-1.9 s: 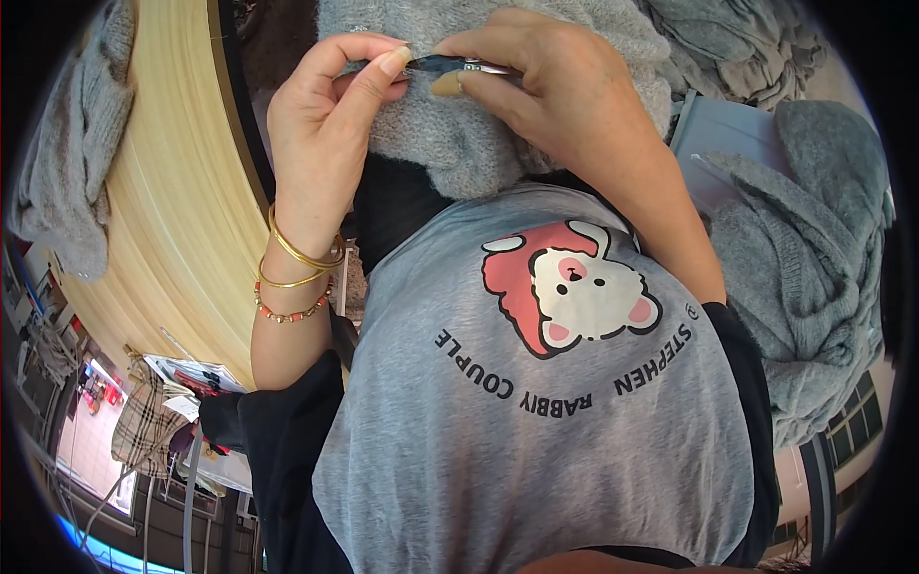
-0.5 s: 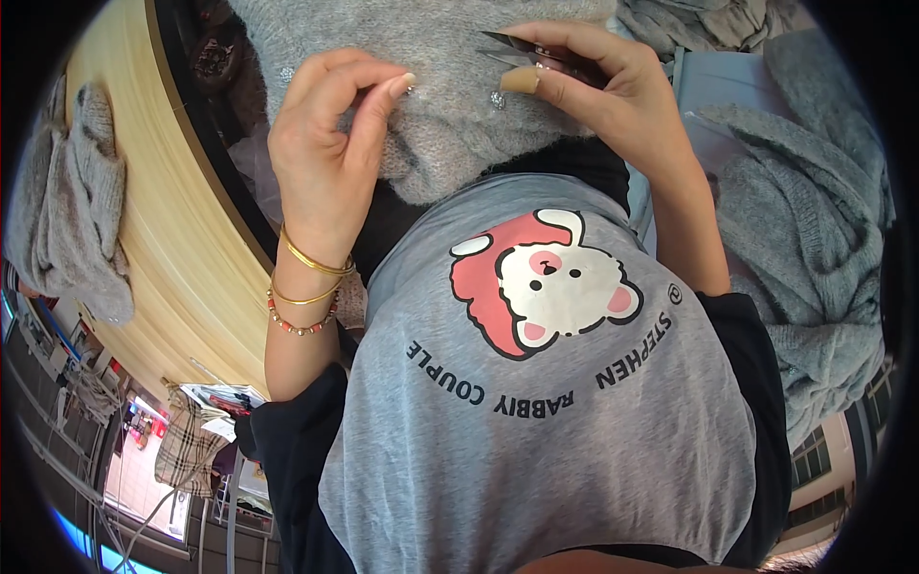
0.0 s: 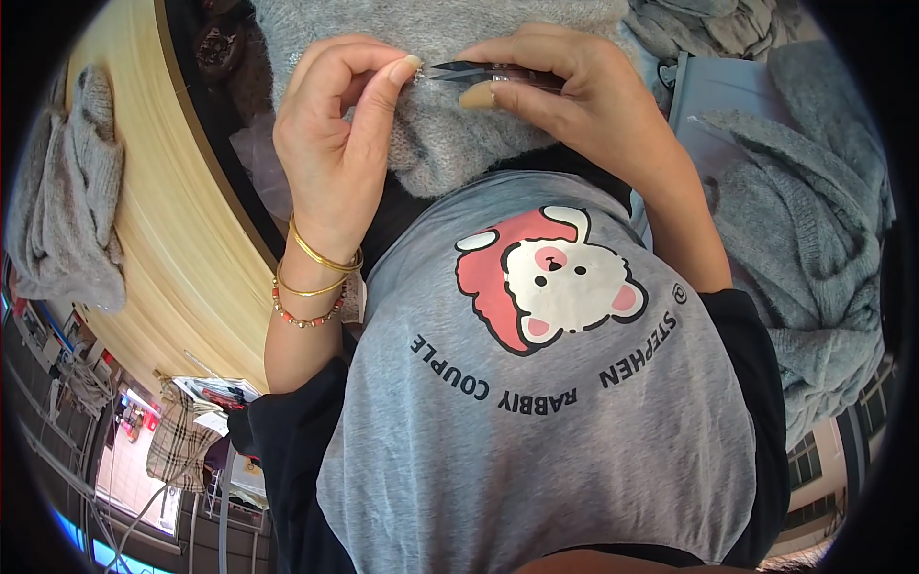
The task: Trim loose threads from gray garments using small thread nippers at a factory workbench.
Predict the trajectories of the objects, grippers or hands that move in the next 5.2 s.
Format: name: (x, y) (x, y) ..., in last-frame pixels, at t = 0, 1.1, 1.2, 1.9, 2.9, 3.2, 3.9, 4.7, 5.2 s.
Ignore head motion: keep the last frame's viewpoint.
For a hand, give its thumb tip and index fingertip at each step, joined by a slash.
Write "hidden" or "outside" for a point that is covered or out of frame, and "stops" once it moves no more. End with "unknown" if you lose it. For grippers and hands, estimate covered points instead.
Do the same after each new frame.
small thread nippers: (495, 73) (611, 33) (612, 35) (588, 105) (533, 149) (538, 177) (555, 96) (560, 92) (713, 101)
gray knit cardigan: (452, 86) (462, 69) (464, 68) (477, 81) (466, 77) (470, 83) (458, 89) (448, 58) outside
left hand: (403, 67)/(401, 61) (496, 112)/(524, 104) (493, 110)/(520, 102) (500, 78)/(505, 73) (481, 68)/(483, 68) (485, 71)/(486, 77) (474, 49)/(478, 59) outside (273, 45)/outside
right hand: (497, 88)/(468, 56) (598, 47)/(593, 30) (597, 50)/(591, 32) (577, 123)/(564, 84) (536, 171)/(507, 135) (529, 198)/(498, 167) (556, 114)/(539, 76) (559, 108)/(543, 76) (686, 101)/(683, 54)

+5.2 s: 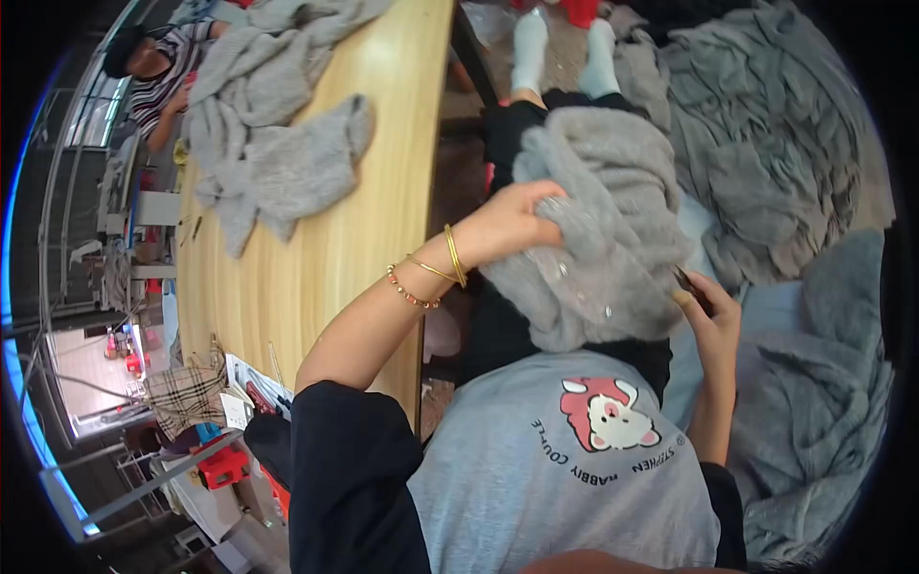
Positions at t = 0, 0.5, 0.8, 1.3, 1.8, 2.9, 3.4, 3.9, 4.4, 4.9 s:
small thread nippers: (694, 291) (771, 293) (761, 279) (843, 354) hidden (764, 361) (718, 330) (713, 321) (726, 313) (741, 291)
gray knit cardigan: (596, 230) (318, 29) (298, 84) stops
gray knit cardigan: hidden hidden hidden (794, 416) (794, 416) (739, 221) (538, 264) (537, 285) (572, 267) (566, 227)
right hand: (680, 293)/(684, 270) (782, 271)/(785, 252) (756, 272)/(757, 255) (840, 351)/(846, 336) (771, 375)/(789, 360) (756, 359)/(756, 354) (707, 329)/(712, 325) (703, 319)/(709, 313) (728, 292)/(725, 285) (747, 277)/(742, 265)

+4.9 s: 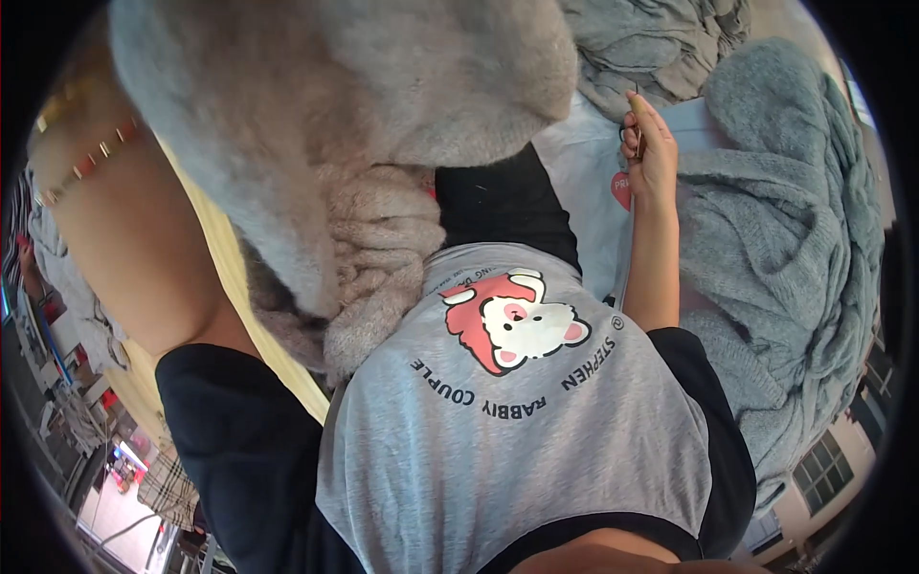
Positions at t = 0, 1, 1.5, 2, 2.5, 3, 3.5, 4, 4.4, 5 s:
small thread nippers: (638, 126) (470, 94) (421, 204) (462, 108) (357, 207) (303, 223) (351, 194) (376, 161) (385, 146) (341, 168)
gray knit cardigan: (352, 136) (316, 232) (346, 222) (334, 200) (351, 197) (341, 204) (332, 219) (344, 208) (350, 195) (344, 198)
left hand: (197, 30)/outside (116, 187)/(111, 156) (245, 238)/(258, 218) (102, 219)/(118, 153) (221, 249)/(215, 225) (246, 234)/(247, 226) (240, 238)/(241, 224) (263, 231)/(261, 223) (262, 225)/(255, 223) (261, 197)/(263, 196)
right hand: (638, 107)/(628, 95) (472, 102)/(459, 85) (413, 217)/(391, 185) (453, 131)/(439, 117) (349, 239)/(321, 206) (303, 248)/(290, 217) (346, 216)/(340, 190) (372, 182)/(363, 156) (379, 166)/(367, 138) (344, 186)/(316, 150)

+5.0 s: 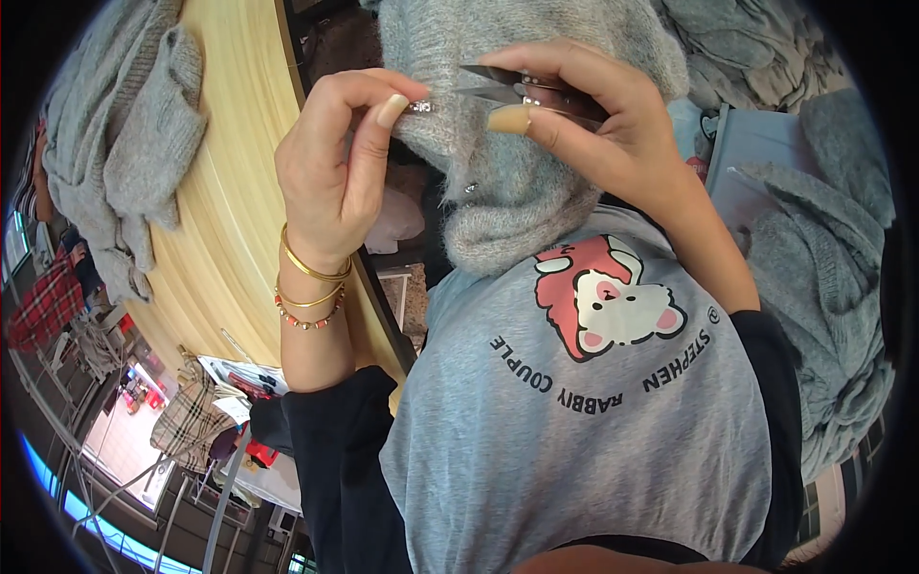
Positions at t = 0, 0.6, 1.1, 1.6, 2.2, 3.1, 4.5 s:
small thread nippers: (528, 90) (484, 109) (483, 118) (480, 116) (497, 91) (506, 83) (513, 130)
gray knit cardigan: (517, 129) (501, 138) (488, 149) (486, 158) (492, 151) (499, 147) (496, 165)
left hand: (394, 101)/(398, 101) (389, 93)/(392, 90) (385, 108)/(390, 92) (373, 106)/(380, 93) (409, 182)/(391, 165) (426, 152)/(413, 133) (430, 167)/(434, 166)
right hand: (526, 114)/(495, 57) (495, 127)/(452, 92) (491, 143)/(455, 104) (485, 136)/(452, 105) (491, 108)/(483, 81) (492, 106)/(487, 76) (521, 159)/(502, 110)

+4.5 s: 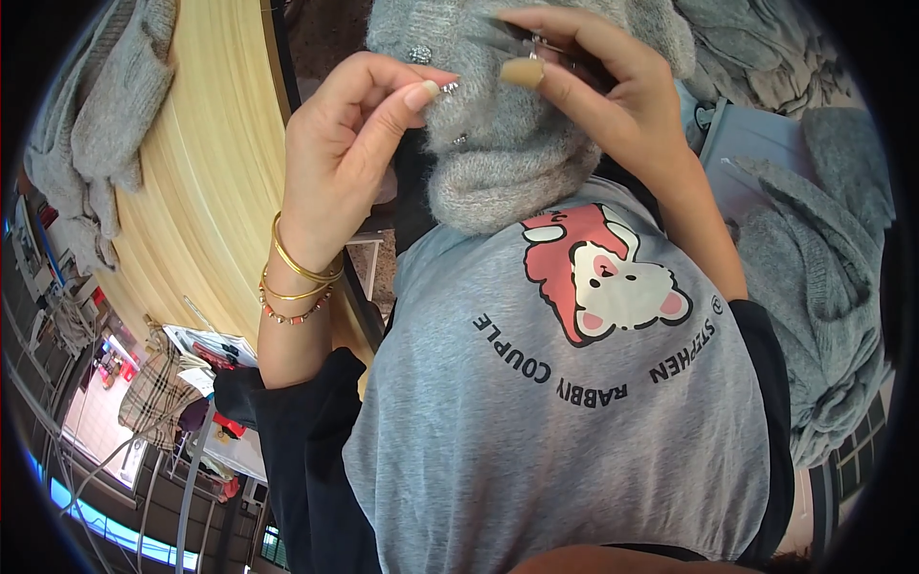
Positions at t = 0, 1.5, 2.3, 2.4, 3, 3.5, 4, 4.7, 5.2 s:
small thread nippers: (546, 50) (519, 25) (534, 25) (538, 25) (492, 125) (482, 128) (482, 120) (483, 123) (497, 78)
gray knit cardigan: (510, 100) (508, 99) (509, 100) (510, 97) (489, 99) (478, 102) (482, 102) (488, 97) (484, 121)
left hand: (426, 92)/(430, 94) (373, 74)/(369, 60) (432, 120)/(426, 109) (417, 118)/(413, 110) (366, 105)/(374, 89) (389, 112)/(386, 95) (392, 110)/(390, 93) (408, 109)/(408, 96) (383, 72)/(400, 49)
right hand: (551, 87)/(535, 23) (518, 40)/(512, 13) (516, 44)/(511, 15) (519, 41)/(514, 13) (504, 157)/(461, 100) (488, 163)/(447, 108) (498, 147)/(446, 97) (500, 146)/(452, 102) (492, 104)/(468, 56)

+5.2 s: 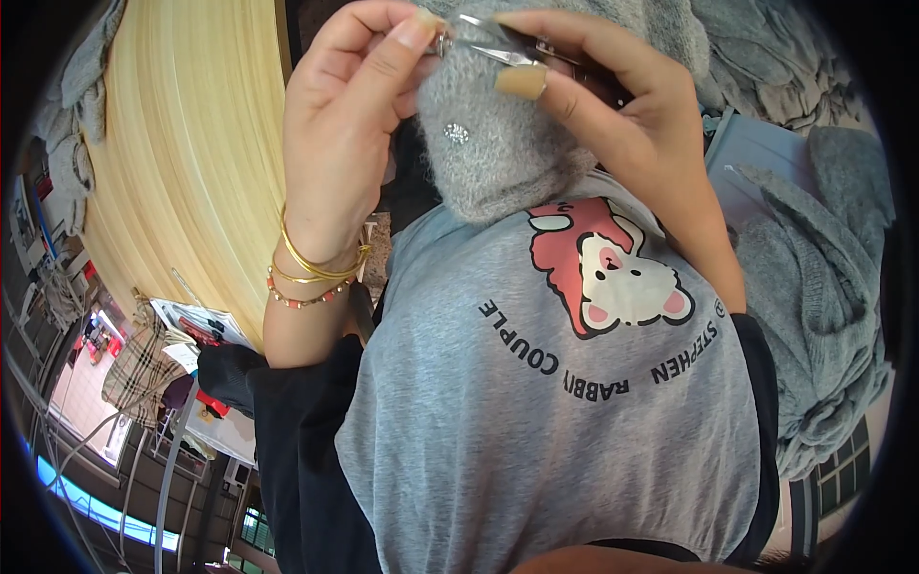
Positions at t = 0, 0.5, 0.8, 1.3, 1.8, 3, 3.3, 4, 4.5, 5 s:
small thread nippers: (534, 52) outside outside outside outside outside outside (650, 16) (595, 21) (636, 15)
gray knit cardigan: (517, 93) (563, 32) (588, 19) (614, 18) (606, 14) (568, 12) (557, 16) outside outside outside
left hand: (415, 30)/(435, 10) outside (521, 26)/outside (551, 9)/outside outside (510, 4)/outside outside outside outside outside
right hand: (527, 77)/(506, 27) outside outside outside outside (589, 28)/(553, 11) (599, 25)/(579, 4) (641, 39)/outside (591, 68)/outside (643, 50)/outside

